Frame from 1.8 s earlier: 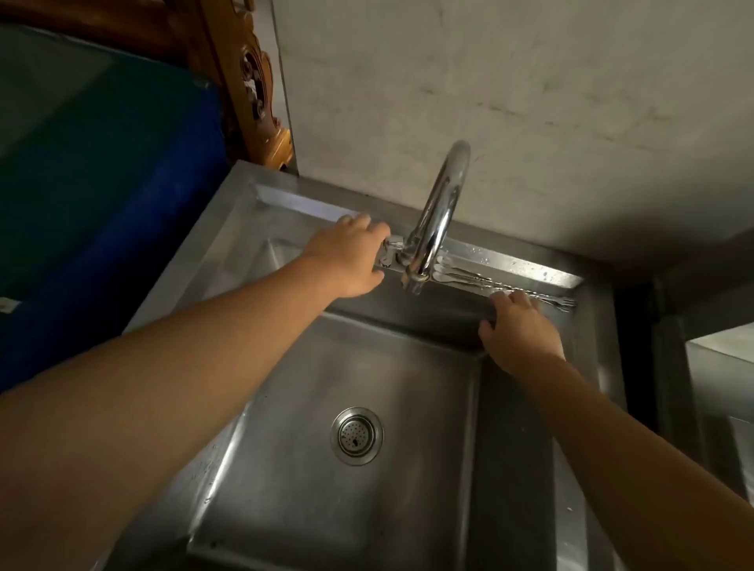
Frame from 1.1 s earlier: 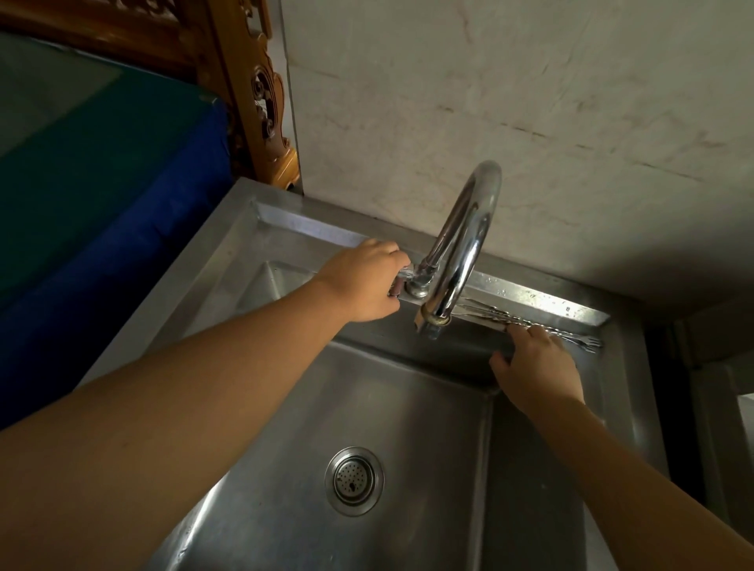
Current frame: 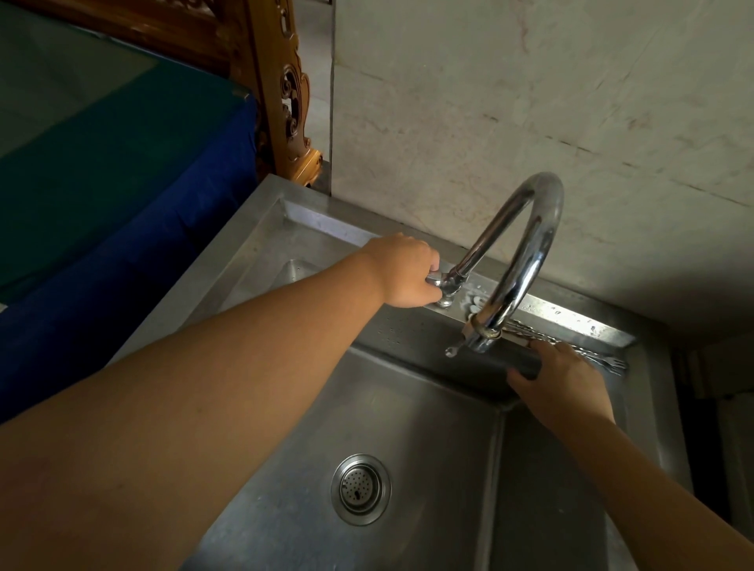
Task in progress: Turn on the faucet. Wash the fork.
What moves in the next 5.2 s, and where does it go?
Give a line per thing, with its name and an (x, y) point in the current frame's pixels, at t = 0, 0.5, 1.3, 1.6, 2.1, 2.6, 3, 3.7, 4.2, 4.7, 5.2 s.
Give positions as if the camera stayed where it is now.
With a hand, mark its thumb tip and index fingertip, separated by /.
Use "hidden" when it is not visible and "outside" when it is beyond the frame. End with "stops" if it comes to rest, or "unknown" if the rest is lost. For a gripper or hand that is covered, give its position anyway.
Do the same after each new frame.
twisted bar spoon with fork end: hidden hidden (527, 330) (535, 324) (539, 421) (415, 503) (417, 512) (421, 520) (415, 503) (415, 484) (417, 476)
left hand: (430, 289)/(422, 286) (429, 293)/(421, 290) (386, 329)/(385, 284) (391, 324)/(387, 281) (401, 340)/(392, 314) (434, 428)/(442, 416) (432, 430)/(450, 428) (433, 432)/(443, 432) (429, 419)/(449, 419) (422, 408)/(445, 411) (418, 413)/(442, 414)
right hand: (509, 369)/(532, 345) (508, 370)/(532, 342) (548, 340)/(546, 340) (555, 331)/(558, 335) (518, 407)/(524, 414) (408, 466)/(406, 476) (449, 379)/(439, 378) (446, 348)/(434, 385) (430, 370)/(422, 382) (431, 364)/(427, 374) (453, 335)/(432, 371)

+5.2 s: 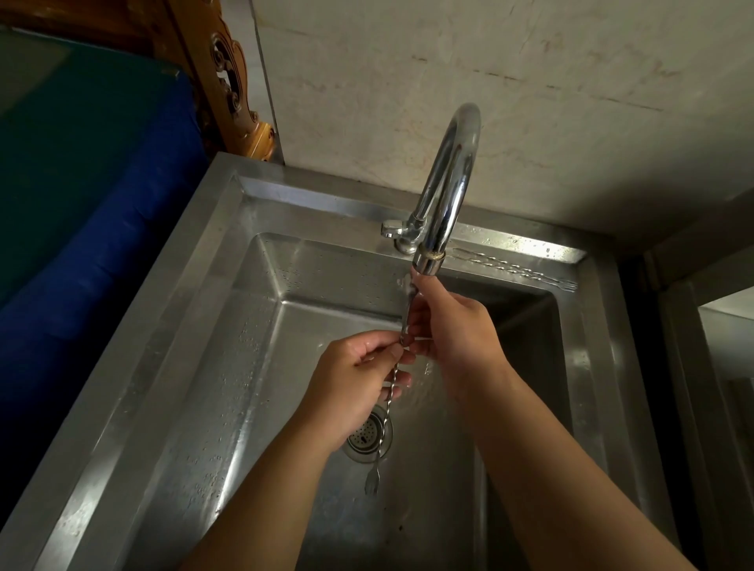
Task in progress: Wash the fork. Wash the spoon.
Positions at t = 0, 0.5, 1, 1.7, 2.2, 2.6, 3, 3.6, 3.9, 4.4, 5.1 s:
twisted bar spoon with fork end: (392, 386) (390, 380) (392, 381) (445, 421) (429, 457) stops
twisted bar spoon with fork end: (504, 264) (504, 264) (504, 264) (504, 264) (504, 264) (504, 264) (504, 264) (497, 251) (495, 249) (511, 234) (394, 354)
left hand: (395, 347)/(415, 342) (396, 338)/(412, 328) (414, 344)/(413, 335) (367, 269)/(354, 217) (353, 294)/(347, 230) (352, 296)/(347, 231) (352, 292)/(347, 229) (350, 296)/(349, 228) (353, 300)/(349, 227) (355, 301)/(350, 229) (400, 313)/(403, 303)
right hand: (413, 271)/(401, 307) (402, 289)/(402, 314) (417, 286)/(402, 309) (450, 377)/(452, 374) (428, 409)/(428, 409) (435, 401)/(435, 400) (468, 278)/(468, 273) (504, 254)/(503, 252) (504, 254)/(500, 250) (514, 237)/(511, 232) (395, 344)/(388, 342)

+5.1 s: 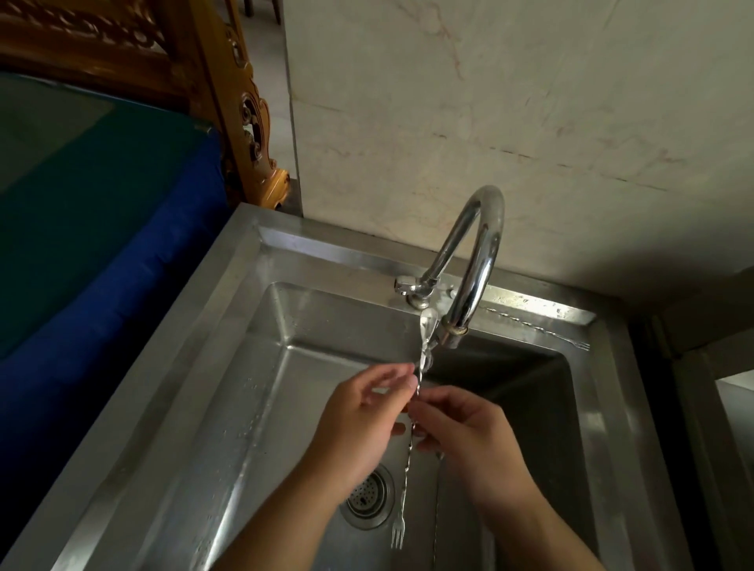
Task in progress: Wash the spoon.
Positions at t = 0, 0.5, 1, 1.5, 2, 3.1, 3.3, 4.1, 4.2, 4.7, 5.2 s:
twisted bar spoon with fork end: (412, 426) (411, 475) (419, 497) (410, 476) (410, 485) (411, 478) (405, 467) (460, 461) (469, 473) (464, 519) (450, 529)
left hand: (417, 379)/(419, 366) (411, 410)/(421, 410) (420, 415)/(431, 414) (415, 412)/(428, 407) (416, 408)/(430, 403) (429, 420)/(429, 410) (420, 415)/(427, 405) (394, 351)/(390, 329) (384, 339)/(371, 297) (362, 356)/(354, 289) (359, 350)/(355, 289)
right hand: (410, 409)/(403, 408) (432, 404)/(424, 408) (425, 394)/(414, 404) (427, 351)/(409, 387) (419, 360)/(411, 383) (432, 333)/(418, 377) (424, 343)/(411, 374) (456, 396)/(453, 399) (465, 414)/(462, 414) (464, 472)/(459, 473) (450, 480)/(451, 481)

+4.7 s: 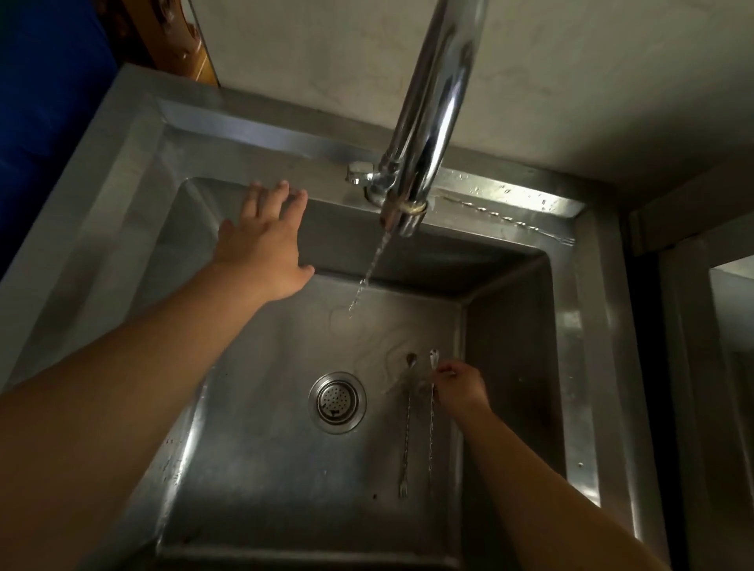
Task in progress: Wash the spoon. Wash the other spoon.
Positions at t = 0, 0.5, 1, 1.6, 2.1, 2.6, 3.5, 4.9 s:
twisted bar spoon with fork end: (432, 420) (420, 427) stops
twisted bar spoon with fork end: (495, 215) (495, 215) (495, 215) (476, 207) (494, 208) (397, 358) (354, 404) (351, 391)
left hand: (314, 266)/(298, 184) (311, 260)/(300, 184) (313, 261)/(302, 183) (308, 264)/(303, 184) (309, 261)/(303, 185) (352, 302)/(365, 304) (364, 382)/(365, 334) (360, 370)/(368, 326)
right hand: (434, 378)/(430, 378) (421, 384)/(422, 385) (435, 315)/(434, 310) (476, 201)/(476, 207) (485, 207)/(486, 209) (406, 316)/(402, 303) (366, 309)/(358, 300) (368, 280)/(355, 286)

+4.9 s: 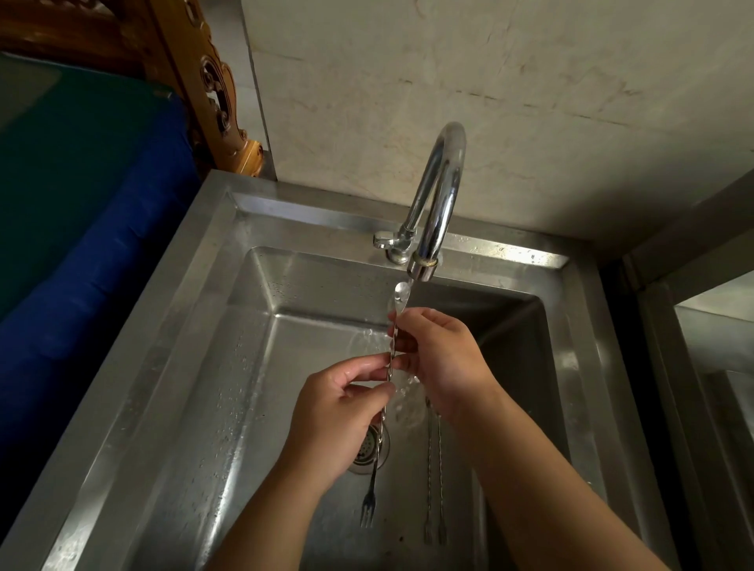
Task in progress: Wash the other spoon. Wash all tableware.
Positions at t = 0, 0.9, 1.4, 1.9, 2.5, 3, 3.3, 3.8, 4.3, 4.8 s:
twisted bar spoon with fork end: (428, 471) (428, 471) (428, 471) (428, 471) (428, 471) (426, 468) (429, 464) (416, 408) (380, 418) (375, 420)
twisted bar spoon with fork end: (441, 473) (441, 473) (441, 473) (441, 473) (442, 467) (430, 469) (430, 466) (420, 409) (384, 419) (377, 420)
twisted bar spoon with fork end: (385, 404) (386, 385) (392, 397) (393, 397) (410, 393) (399, 388) (397, 395) (395, 404) (379, 419) (374, 420)
left hand: (392, 387)/(396, 353) (393, 364)/(398, 351) (398, 365)/(403, 345) (407, 369)/(403, 348) (415, 373)/(418, 353) (403, 375)/(404, 357) (400, 378)/(406, 363) (402, 379)/(410, 368) (386, 378)/(401, 378) (379, 379)/(400, 379)
right hand: (395, 318)/(386, 322) (398, 290)/(390, 324) (389, 314)/(391, 325) (396, 325)/(389, 330) (438, 464)/(443, 473) (424, 456)/(428, 461) (419, 449)/(424, 457) (414, 409)/(416, 414) (380, 405)/(389, 417) (397, 334)/(393, 350)

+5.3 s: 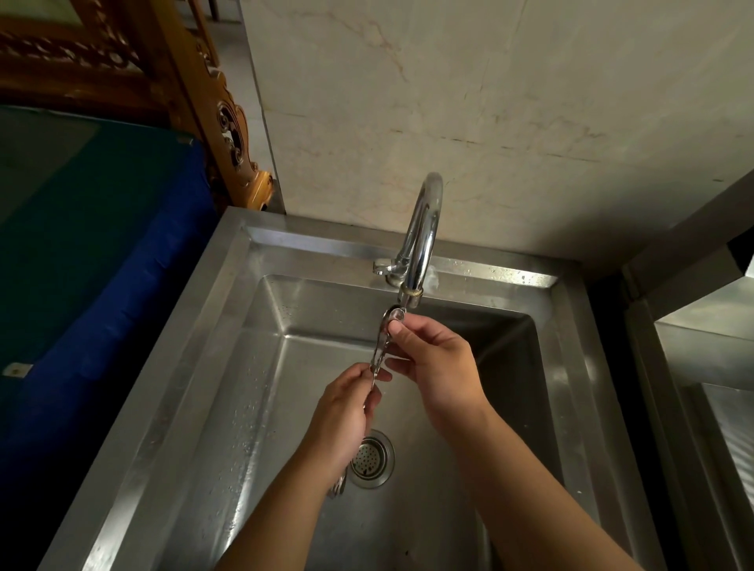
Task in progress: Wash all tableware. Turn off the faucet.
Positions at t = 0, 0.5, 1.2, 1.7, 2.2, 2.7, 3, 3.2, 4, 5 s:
twisted bar spoon with fork end: (369, 394) (377, 386) (375, 386) (389, 351) (389, 378) (373, 389) (401, 381) (415, 410) (626, 507) hidden
twisted bar spoon with fork end: (370, 394) (378, 386) (376, 387) (390, 351) (390, 378) (375, 389) (403, 381) (417, 410) (606, 496) hidden
twisted bar spoon with fork end: (368, 394) (376, 387) (374, 388) (389, 352) (388, 378) (373, 389) (402, 381) (415, 410) (567, 479) hidden
left hand: (364, 367)/(391, 384) (380, 342)/(393, 386) (377, 339)/(373, 384) (384, 346)/(401, 364) (389, 354)/(405, 384) (372, 366)/(391, 406) (376, 344)/(376, 317) (385, 313)/(383, 257) (424, 369)/(418, 343) unknown
right hand: (394, 328)/(385, 326) (395, 321)/(381, 317) (392, 315)/(371, 311) (399, 318)/(396, 313) (404, 319)/(395, 336) (388, 347)/(377, 368) (410, 351)/(409, 368) (415, 393)/(416, 403) (565, 458)/(563, 472) unknown

